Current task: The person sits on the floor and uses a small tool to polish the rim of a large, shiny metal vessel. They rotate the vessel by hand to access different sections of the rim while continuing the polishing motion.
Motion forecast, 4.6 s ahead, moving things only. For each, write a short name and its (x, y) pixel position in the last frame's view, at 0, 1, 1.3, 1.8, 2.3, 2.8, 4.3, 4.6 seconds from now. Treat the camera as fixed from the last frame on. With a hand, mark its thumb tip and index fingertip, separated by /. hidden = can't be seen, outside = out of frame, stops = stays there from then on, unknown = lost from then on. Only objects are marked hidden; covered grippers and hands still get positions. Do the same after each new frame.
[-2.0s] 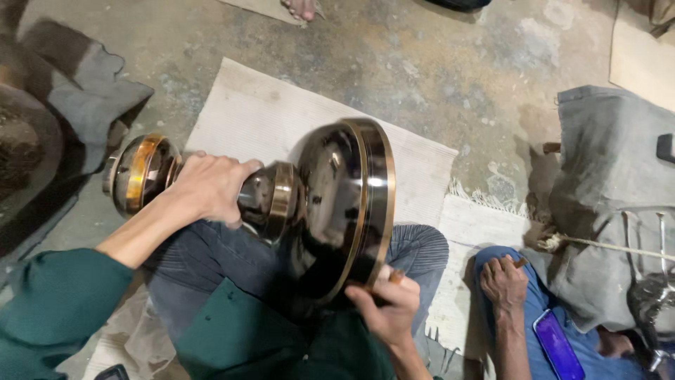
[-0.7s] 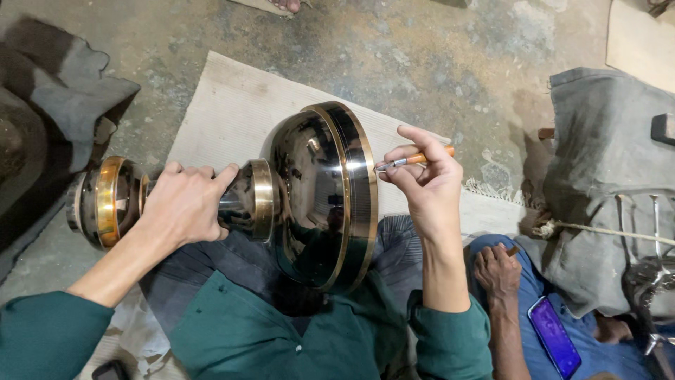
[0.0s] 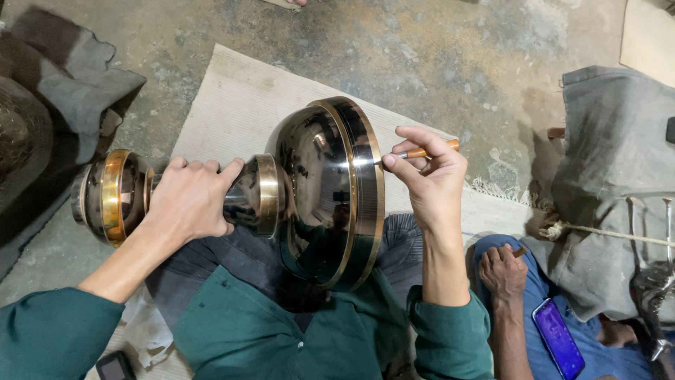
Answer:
small orange-handled metal tool: (417, 153) (413, 153) (414, 158) (413, 156) (415, 157) (416, 158) (420, 180) (420, 190)
right hand: (386, 159)/(398, 132) (381, 158)/(390, 151) (382, 161)/(391, 151) (382, 161)/(394, 141) (386, 160)/(398, 140) (388, 159)/(406, 142) (389, 181)/(412, 176) (389, 189)/(412, 192)

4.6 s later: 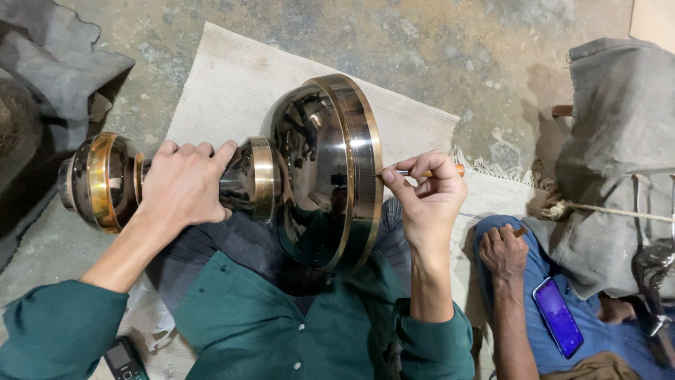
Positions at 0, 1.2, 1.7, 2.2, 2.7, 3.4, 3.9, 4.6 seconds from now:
small orange-handled metal tool: (420, 172) (415, 217) (417, 208) (414, 220) (410, 233) (405, 246) (375, 251) (452, 161)
right hand: (388, 172)/(412, 174) (386, 215)/(410, 227) (390, 205)/(412, 218) (388, 216)/(410, 233) (382, 228)/(406, 245) (375, 243)/(398, 263) (343, 263)/(354, 262) (426, 160)/(439, 135)

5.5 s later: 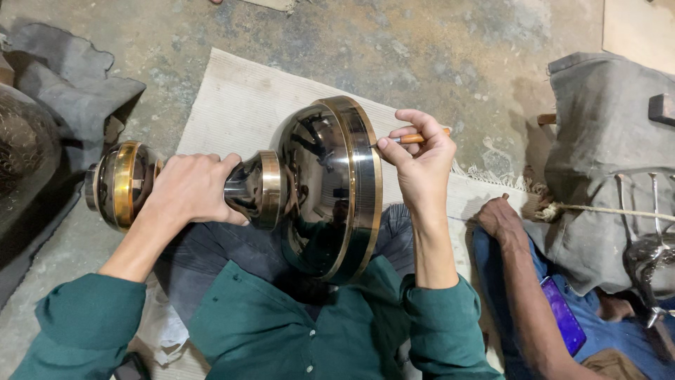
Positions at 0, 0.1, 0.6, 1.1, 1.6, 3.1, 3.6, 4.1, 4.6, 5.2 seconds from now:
small orange-handled metal tool: (412, 138) (412, 141) (414, 159) (415, 176) (416, 191) (406, 245) (404, 255) (399, 262) (381, 258) (407, 206)
right hand: (381, 141)/(395, 114) (381, 144)/(395, 117) (383, 160)/(398, 137) (384, 175)/(401, 157) (385, 189)/(402, 177) (380, 240)/(392, 243) (376, 247)/(387, 251) (374, 254)/(385, 260) (348, 274)/(356, 270) (378, 209)/(375, 205)

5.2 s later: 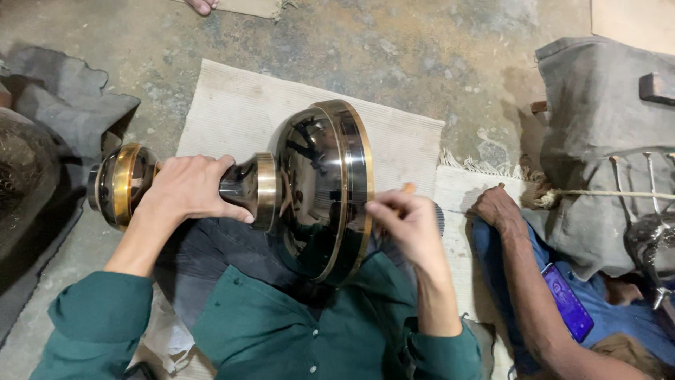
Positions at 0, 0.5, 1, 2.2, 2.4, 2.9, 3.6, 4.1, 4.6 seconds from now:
small orange-handled metal tool: (399, 203) (406, 152) (406, 155) (410, 198) (409, 207) (408, 220) (403, 241) (399, 252) (396, 261)
right hand: (371, 207)/(368, 204) (377, 151)/(389, 129) (376, 158)/(382, 151) (379, 195)/(387, 196) (380, 201)/(386, 204) (379, 215)/(383, 220) (374, 236)/(380, 244) (371, 246)/(377, 256) (366, 253)/(372, 264)

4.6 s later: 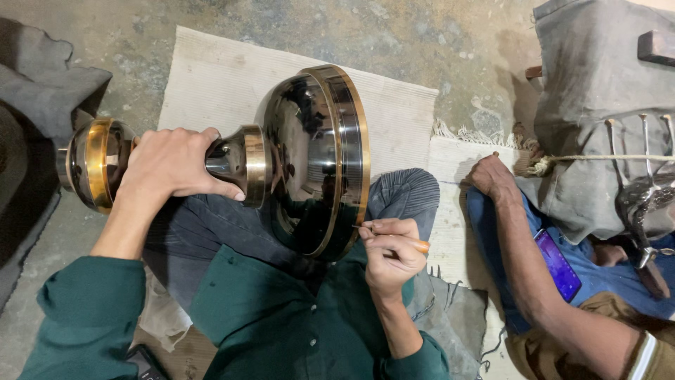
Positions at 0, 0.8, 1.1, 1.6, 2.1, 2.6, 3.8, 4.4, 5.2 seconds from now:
small orange-handled metal tool: (391, 236) (369, 242) (387, 193) (391, 162) (402, 118) (394, 103) (400, 126) (400, 145) (401, 169)
left hand: (239, 202)/(211, 140) (235, 196)/(210, 137) (239, 182)/(209, 146) (242, 191)/(215, 138) stops
right hand: (361, 229)/(368, 241) (338, 248)/(346, 255) (355, 196)/(358, 214) (357, 163)/(356, 183) (370, 121)/(384, 90) (363, 107)/(375, 79) (366, 129)/(379, 109) (367, 145)/(380, 132) (368, 166)/(379, 161)

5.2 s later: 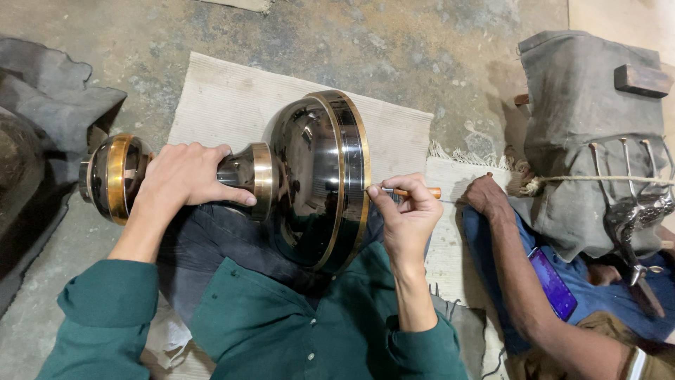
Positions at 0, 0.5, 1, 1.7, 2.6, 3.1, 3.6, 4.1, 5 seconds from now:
small orange-handled metal tool: (403, 191) (400, 205) (398, 218) (394, 230) (387, 240) (392, 183) (412, 151) (397, 142) (401, 162)
right hand: (372, 189)/(383, 184) (370, 199)/(381, 199) (368, 213)/(379, 216) (366, 227)/(377, 229) (360, 246)/(360, 243) (365, 177)/(368, 205) (388, 151)/(399, 132) (370, 144)/(381, 130) (373, 161)/(381, 157)

